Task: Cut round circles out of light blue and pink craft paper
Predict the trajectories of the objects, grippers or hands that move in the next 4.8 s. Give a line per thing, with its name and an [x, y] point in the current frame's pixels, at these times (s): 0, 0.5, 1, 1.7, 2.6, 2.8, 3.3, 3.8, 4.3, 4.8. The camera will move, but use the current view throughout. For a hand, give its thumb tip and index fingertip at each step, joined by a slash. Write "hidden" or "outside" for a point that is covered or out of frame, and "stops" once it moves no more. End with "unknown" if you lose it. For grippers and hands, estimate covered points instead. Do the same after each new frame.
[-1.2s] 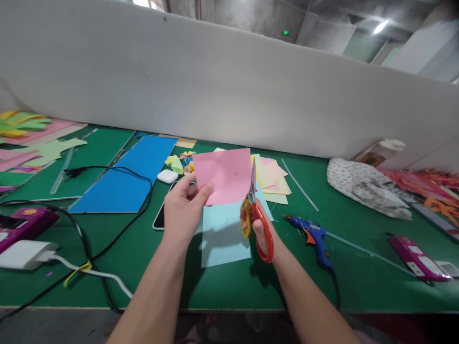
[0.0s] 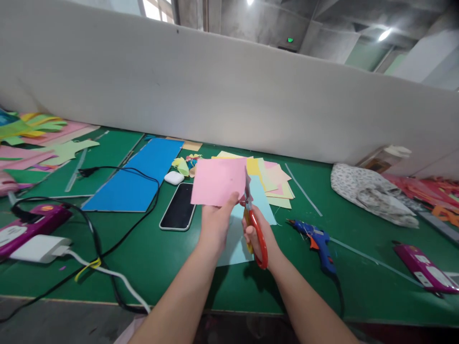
pink craft paper cut into a circle: [219, 182] [225, 183] [221, 176] [211, 179] [219, 177] [218, 175] [224, 176] [230, 178] [223, 173] [235, 181]
left hand: [237, 191]/[231, 183] [240, 198]/[227, 195] [234, 195]/[227, 196] [224, 189]/[218, 185] [233, 195]/[226, 194] [228, 192]/[219, 190] [229, 193]/[220, 184] [233, 195]/[225, 187] [218, 186]/[206, 175] [201, 195]/[186, 187]
right hand: [249, 229]/[240, 206] [257, 228]/[241, 209] [258, 228]/[242, 201] [251, 232]/[235, 210] [257, 229]/[240, 205] [256, 230]/[239, 205] [257, 225]/[241, 203] [262, 223]/[244, 202] [257, 222]/[241, 205] [253, 215]/[241, 206]

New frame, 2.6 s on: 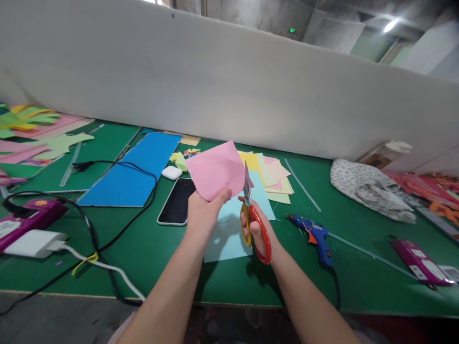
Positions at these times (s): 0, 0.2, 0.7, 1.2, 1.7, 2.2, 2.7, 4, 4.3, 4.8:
pink craft paper cut into a circle: [217, 171] [216, 169] [222, 170] [229, 173] [221, 167] [233, 175] [237, 172] [226, 177] [223, 175] [213, 171]
left hand: [232, 190]/[224, 189] [227, 187]/[217, 184] [227, 187]/[218, 178] [231, 190]/[223, 181] [217, 181]/[203, 169] [199, 190]/[184, 182] [222, 174]/[207, 160] [229, 191]/[215, 173] [226, 188]/[208, 168] [212, 183]/[190, 165]
right hand: [256, 224]/[239, 199] [255, 225]/[238, 200] [256, 220]/[240, 198] [261, 218]/[243, 197] [255, 217]/[239, 200] [252, 210]/[240, 201] [260, 213]/[241, 199] [258, 222]/[239, 202] [257, 222]/[239, 200] [252, 224]/[236, 204]

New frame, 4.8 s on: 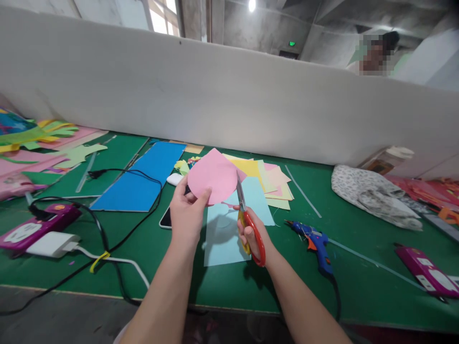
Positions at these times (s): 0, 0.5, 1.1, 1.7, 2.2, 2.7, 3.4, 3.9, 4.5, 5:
pink craft paper cut into a circle: [213, 178] [222, 184] [215, 181] [215, 183] [217, 184] [214, 178] [224, 181] [215, 187] [219, 187] [217, 184]
left hand: [212, 189]/[192, 172] [219, 194]/[203, 175] [209, 189]/[195, 176] [229, 197]/[223, 194] [229, 199]/[223, 198] [219, 192]/[211, 185] [225, 196]/[218, 187] [226, 195]/[216, 186] [226, 199]/[218, 190] [221, 197]/[213, 186]

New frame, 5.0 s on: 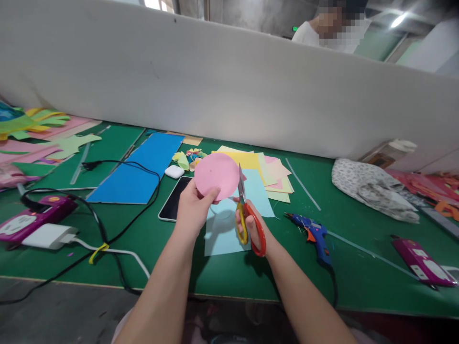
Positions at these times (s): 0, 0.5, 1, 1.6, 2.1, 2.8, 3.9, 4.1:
left hand: [221, 189]/[213, 178] [221, 191]/[214, 178] [216, 187]/[206, 171] [211, 185]/[199, 169] [215, 187]/[206, 171] [218, 190]/[208, 173] [202, 178]/[192, 169] [199, 177]/[189, 169]

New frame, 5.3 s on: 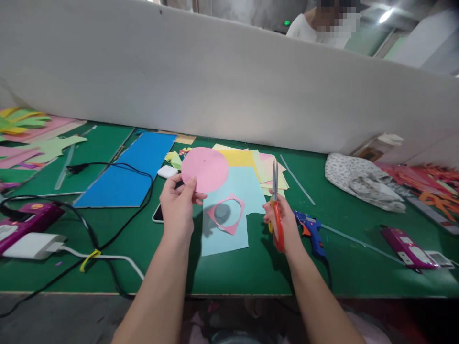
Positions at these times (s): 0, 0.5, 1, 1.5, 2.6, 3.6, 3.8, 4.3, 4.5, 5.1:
pink craft paper cut into a circle: [205, 170] [212, 167] [228, 172] [236, 176] [248, 184] [247, 185] [246, 185] [242, 182] [241, 181] [235, 177]
red and yellow scissors: [275, 204] [262, 214] [270, 199] [272, 210] [272, 213] [270, 214] [270, 213] [268, 213] [268, 213] [264, 213]
left hand: [198, 177]/[189, 177] [211, 181]/[202, 179] [230, 186]/[219, 185] [246, 194]/[234, 188] [257, 201]/[244, 196] [255, 202]/[244, 198] [253, 202]/[243, 196] [247, 199]/[236, 189] [246, 198]/[235, 188] [233, 192]/[221, 182]
right hand: [265, 204]/[269, 193] [261, 229]/[270, 217] [268, 214]/[274, 201] [263, 219]/[266, 205] [270, 219]/[260, 212] [267, 220]/[258, 214] [267, 221]/[258, 215] [266, 221]/[257, 218] [264, 220]/[256, 219] [262, 222]/[256, 221]

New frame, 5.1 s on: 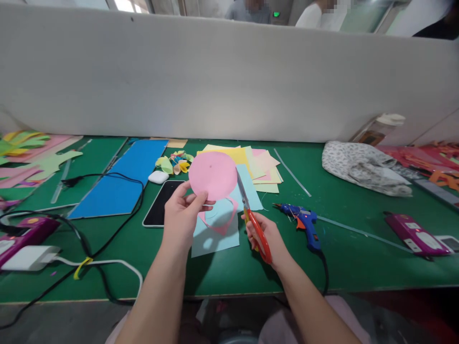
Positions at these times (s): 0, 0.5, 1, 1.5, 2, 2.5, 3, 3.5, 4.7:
pink craft paper cut into a circle: [213, 176] [201, 182] [215, 186] [212, 179] [206, 174] [219, 179] [210, 180] [213, 184] [218, 183]
red and yellow scissors: [248, 210] [239, 216] [247, 214] [246, 213] [244, 213] [249, 212] [244, 214] [246, 215] [251, 212]
left hand: [210, 191]/[200, 182] [220, 193]/[220, 193] [235, 197]/[234, 200] [224, 195]/[223, 196] [212, 190]/[207, 189] [223, 195]/[220, 196] [221, 192]/[219, 189] [228, 200]/[227, 202] [222, 199]/[219, 201]
right hand: [244, 220]/[242, 219] [233, 232]/[235, 224] [243, 223]/[239, 220] [241, 225]/[239, 221] [238, 226]/[239, 224] [246, 221]/[241, 218] [238, 226]/[239, 223] [239, 227]/[238, 222] [244, 225]/[242, 220]

